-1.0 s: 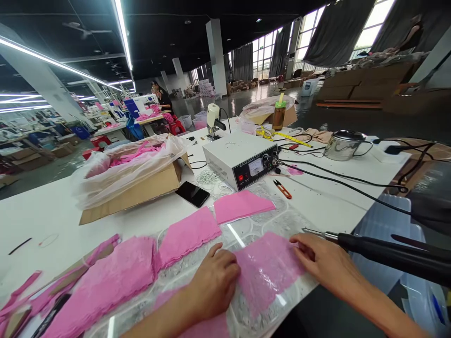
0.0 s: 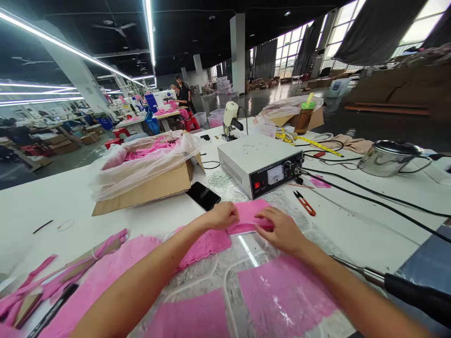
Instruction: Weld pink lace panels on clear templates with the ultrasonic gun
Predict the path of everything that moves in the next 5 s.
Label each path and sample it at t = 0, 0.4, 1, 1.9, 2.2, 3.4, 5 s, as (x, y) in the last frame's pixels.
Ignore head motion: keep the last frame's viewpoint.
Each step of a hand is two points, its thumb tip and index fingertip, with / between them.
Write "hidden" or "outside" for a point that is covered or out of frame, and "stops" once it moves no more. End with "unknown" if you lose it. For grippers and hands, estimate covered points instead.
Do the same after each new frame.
plain pink mesh panel: (248, 216) (266, 245) (302, 291) (283, 300) (287, 309) (288, 306) (288, 299)
left hand: (244, 221)/(243, 213) (248, 245)/(246, 250) (276, 309)/(277, 327) (326, 279)/(330, 294) (323, 280)/(327, 297) (218, 287)/(217, 295) outside
right hand: (257, 224)/(255, 220) (292, 236)/(280, 234) (342, 287)/(322, 276) (352, 286)/(335, 273) (356, 288)/(339, 275) (264, 320)/(250, 310) (265, 299)/(247, 295)

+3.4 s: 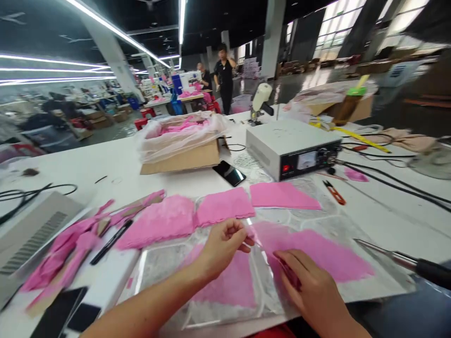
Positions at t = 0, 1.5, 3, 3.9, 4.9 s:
left hand: (250, 231)/(246, 239) (192, 289)/(207, 282) (264, 263)/(271, 249) (297, 260)/(314, 250) (322, 264)/(340, 253)
right hand: (284, 264)/(272, 256) (286, 251)/(270, 246) (319, 283)/(303, 274) (390, 272)/(374, 261) (416, 279)/(423, 266)

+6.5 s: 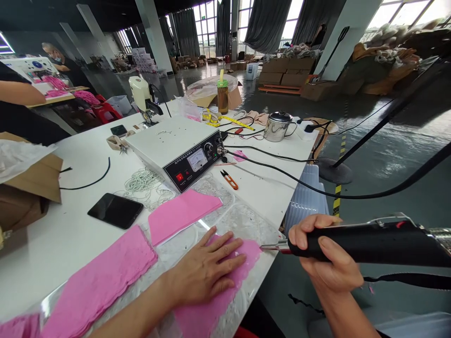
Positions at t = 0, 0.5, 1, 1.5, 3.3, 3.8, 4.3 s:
ultrasonic welding gun: (366, 244) (359, 240) (352, 274) outside hidden outside hidden
left hand: (235, 284)/(246, 258) (234, 283)/(246, 258) (221, 293)/(232, 266) outside/(204, 309) outside/(184, 335) outside outside
right hand: (321, 236)/(318, 227) (313, 235)/(314, 231) (335, 261)/(330, 248) (284, 327)/(276, 304) unknown

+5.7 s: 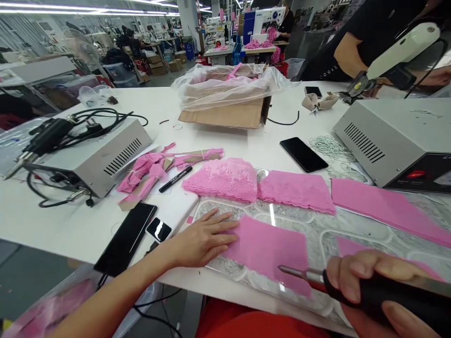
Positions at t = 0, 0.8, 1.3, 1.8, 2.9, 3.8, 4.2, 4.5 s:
ultrasonic welding gun: (388, 297) (286, 258) (253, 246) (245, 243) (320, 224) (414, 217) (420, 219) (413, 217)
left hand: (226, 248)/(238, 241) (200, 242)/(225, 238) (202, 244)/(224, 239) (204, 244)/(224, 239) (210, 254)/(228, 248) (237, 245)/(251, 235) stops
right hand: (381, 291)/(373, 271) (265, 251)/(266, 233) (234, 244)/(237, 228) (227, 243)/(230, 229) (281, 214)/(287, 205) (340, 201)/(352, 191) (344, 201)/(353, 191) (338, 200)/(347, 191)

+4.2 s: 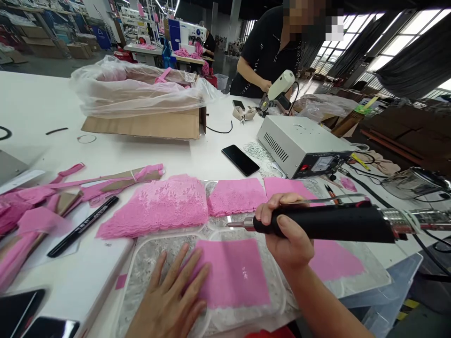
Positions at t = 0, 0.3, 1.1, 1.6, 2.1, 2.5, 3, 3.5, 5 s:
ultrasonic welding gun: (328, 223) (324, 223) (310, 226) (268, 236) (267, 234) (331, 225) (362, 244) (357, 244) (386, 277)
left hand: (199, 289)/(210, 266) (197, 288)/(209, 266) (196, 291)/(209, 269) (201, 301)/(209, 270) (201, 298)/(210, 269) (197, 289)/(209, 267) (210, 298)/(213, 268) (209, 297)/(211, 267) (206, 311)/(221, 292)
right hand: (280, 215)/(285, 205) (277, 216)/(281, 206) (266, 221)/(270, 210) (231, 233)/(236, 224) (227, 232)/(235, 228) (284, 220)/(288, 213) (311, 233)/(315, 227) (306, 232)/(312, 228) (336, 266)/(336, 264)

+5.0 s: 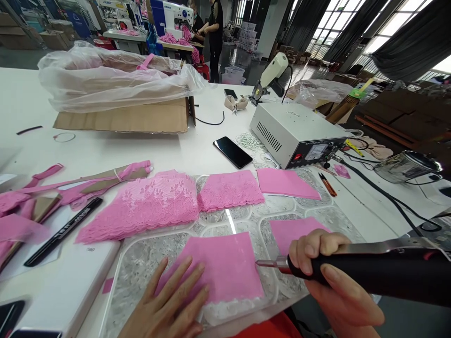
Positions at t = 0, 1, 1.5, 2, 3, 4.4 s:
ultrasonic welding gun: (373, 269) (332, 247) (306, 235) (292, 236) (241, 245) (206, 271)
left hand: (196, 309)/(211, 289) (183, 307)/(197, 282) (180, 318)/(191, 286) (181, 323)/(188, 293) outside/(172, 314) outside/(162, 328)
right hand: (324, 260)/(324, 257) (297, 239)/(302, 235) (268, 230)/(273, 224) (259, 230)/(264, 223) (208, 242)/(212, 235) (174, 270)/(187, 261)

